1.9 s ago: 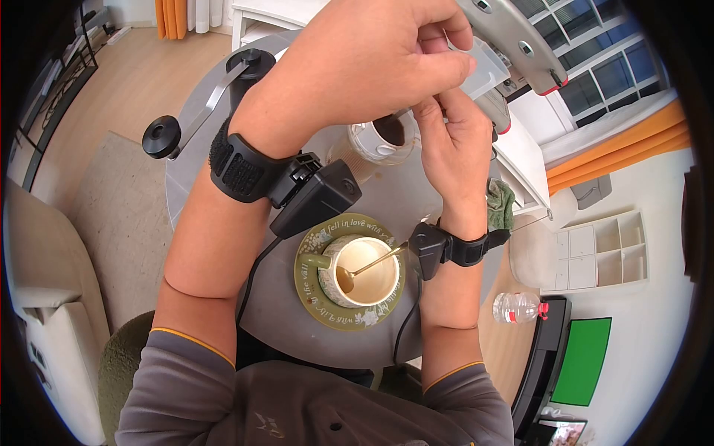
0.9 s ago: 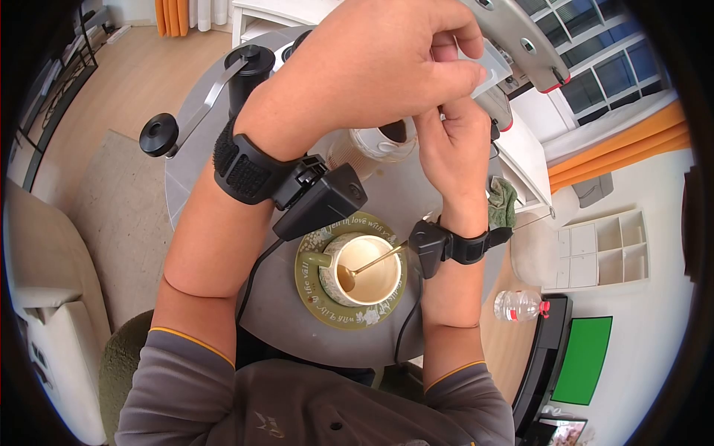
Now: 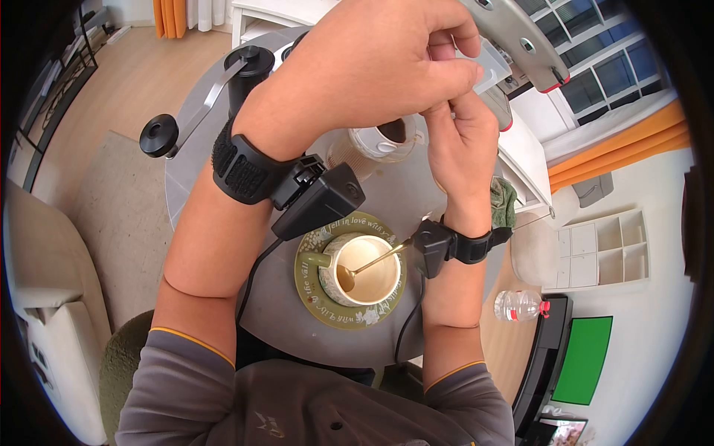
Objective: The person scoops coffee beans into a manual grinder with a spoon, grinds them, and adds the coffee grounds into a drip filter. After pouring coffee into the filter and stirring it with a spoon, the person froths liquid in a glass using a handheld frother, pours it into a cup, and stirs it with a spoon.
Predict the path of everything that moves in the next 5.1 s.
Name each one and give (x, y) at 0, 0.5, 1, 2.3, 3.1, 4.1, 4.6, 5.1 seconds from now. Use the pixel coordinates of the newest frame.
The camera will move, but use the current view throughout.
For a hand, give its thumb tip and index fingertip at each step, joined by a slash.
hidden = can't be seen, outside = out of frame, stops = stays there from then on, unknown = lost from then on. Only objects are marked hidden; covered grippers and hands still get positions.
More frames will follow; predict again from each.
left hand: (476, 73)/(462, 51) (474, 76)/(465, 58) (481, 81)/(467, 59) (478, 77)/(467, 61) (475, 81)/(465, 65) (483, 84)/(471, 68) (490, 95)/(475, 74) (491, 106)/(474, 88)
right hand: (424, 84)/(419, 87) (421, 87)/(416, 81) (422, 88)/(414, 83) (422, 88)/(416, 92) (414, 91)/(413, 100) (407, 91)/(408, 106) (399, 100)/(395, 92) (396, 101)/(403, 58)

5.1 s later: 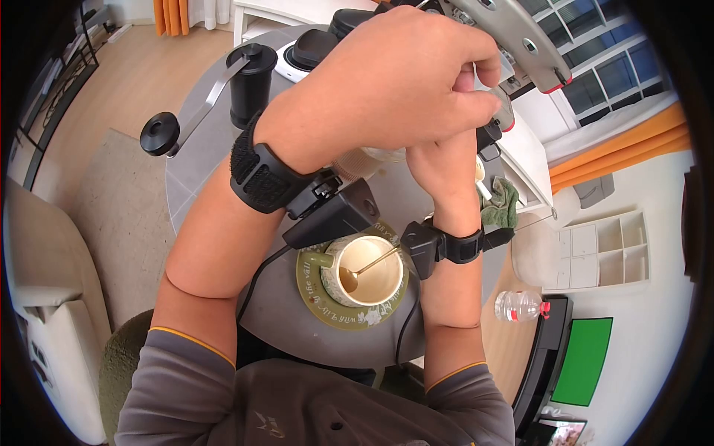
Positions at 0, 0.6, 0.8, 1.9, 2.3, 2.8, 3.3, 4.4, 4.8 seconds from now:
metal drip coffee filter: (383, 153) (383, 153) (383, 153) (383, 153) (383, 153) (383, 153) (383, 153) (413, 134) (416, 131)
long silver stirring spoon: hidden hidden (408, 112) (419, 108) (422, 108) (434, 107) (447, 95) (441, 109) (438, 114)
left hand: (497, 106)/(480, 87) (490, 84)/(477, 67) (483, 61)/(469, 47) (484, 57)/(471, 44) (481, 60)/(466, 48) (466, 79)/(463, 37) (456, 93)/(451, 68) (388, 154)/(410, 95) (396, 144)/(412, 83)
right hand: (401, 99)/(408, 56) (412, 92)/(410, 98) (415, 90)/(413, 93) (434, 88)/(432, 84) (438, 87)/(430, 93) (445, 91)/(446, 104) (449, 101)/(450, 107) (454, 103)/(453, 115) (454, 102)/(447, 109)

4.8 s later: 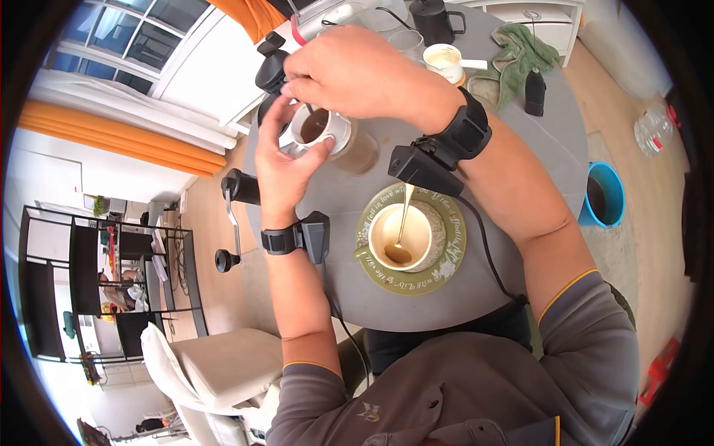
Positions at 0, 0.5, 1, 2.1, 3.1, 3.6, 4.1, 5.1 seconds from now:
metal drip coffee filter: (318, 127) (294, 118) (295, 114) (306, 120) (304, 122) (307, 121) (299, 120) (305, 118)
long silver stirring spoon: (307, 106) (301, 101) (294, 95) (297, 92) (300, 99) (296, 99) (296, 91) (310, 88)
left hand: (331, 140)/(293, 98) (304, 127)/(265, 79) (304, 130)/(266, 79) (317, 141)/(279, 84) (310, 139)/(271, 84) (316, 137)/(269, 89) (309, 133)/(255, 88) (314, 133)/(268, 81)
right hand: (298, 91)/(313, 90) (273, 78)/(289, 78) (275, 66)/(287, 71) (280, 75)/(302, 76) (293, 80)/(313, 85) (286, 78)/(300, 74) (284, 64)/(298, 68) (304, 64)/(314, 69)

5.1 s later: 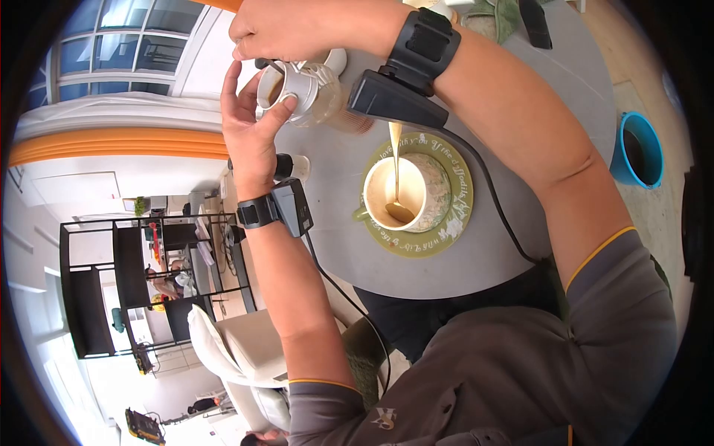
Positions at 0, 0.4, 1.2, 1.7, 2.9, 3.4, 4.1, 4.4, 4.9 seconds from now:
right hand: (253, 43)/(271, 43) (254, 36)/(272, 37) (235, 50)/(242, 48) (249, 45)/(256, 44) (247, 52)/(259, 50) (241, 51)/(253, 51) (243, 52)/(257, 49) (238, 46)/(252, 46) (244, 51)/(261, 48)

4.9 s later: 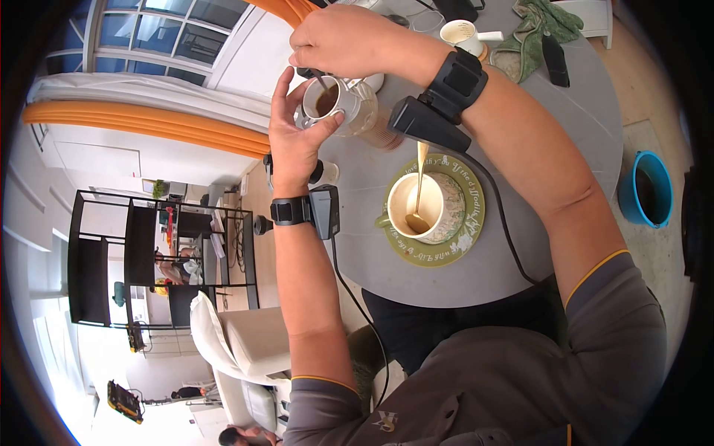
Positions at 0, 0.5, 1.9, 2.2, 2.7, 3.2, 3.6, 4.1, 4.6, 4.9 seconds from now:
right hand: (300, 58)/(314, 58) (297, 57)/(310, 60) (293, 58)/(309, 59) (292, 55)/(306, 56) (291, 56)/(311, 59) (288, 60)/(305, 62) (297, 59)/(310, 60) (298, 57)/(309, 59) (291, 62)/(300, 63) (292, 58)/(302, 62)

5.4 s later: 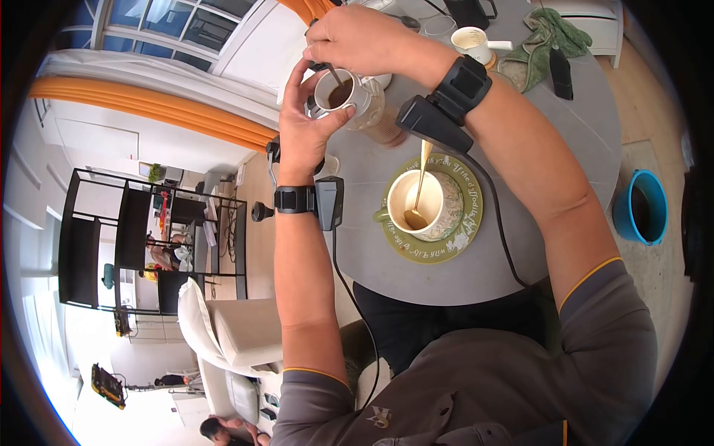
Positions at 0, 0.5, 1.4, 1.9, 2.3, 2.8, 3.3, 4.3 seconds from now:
left hand: (356, 112)/(309, 61) (350, 110)/(305, 60) (340, 113)/(297, 65) (344, 112)/(301, 63) stops
right hand: (310, 50)/(320, 54) (304, 52)/(320, 54) (297, 57)/(315, 63) (301, 53)/(311, 57) (309, 59)/(319, 61) (305, 63)/(318, 64) (306, 64)/(320, 65) (300, 62)/(312, 63)

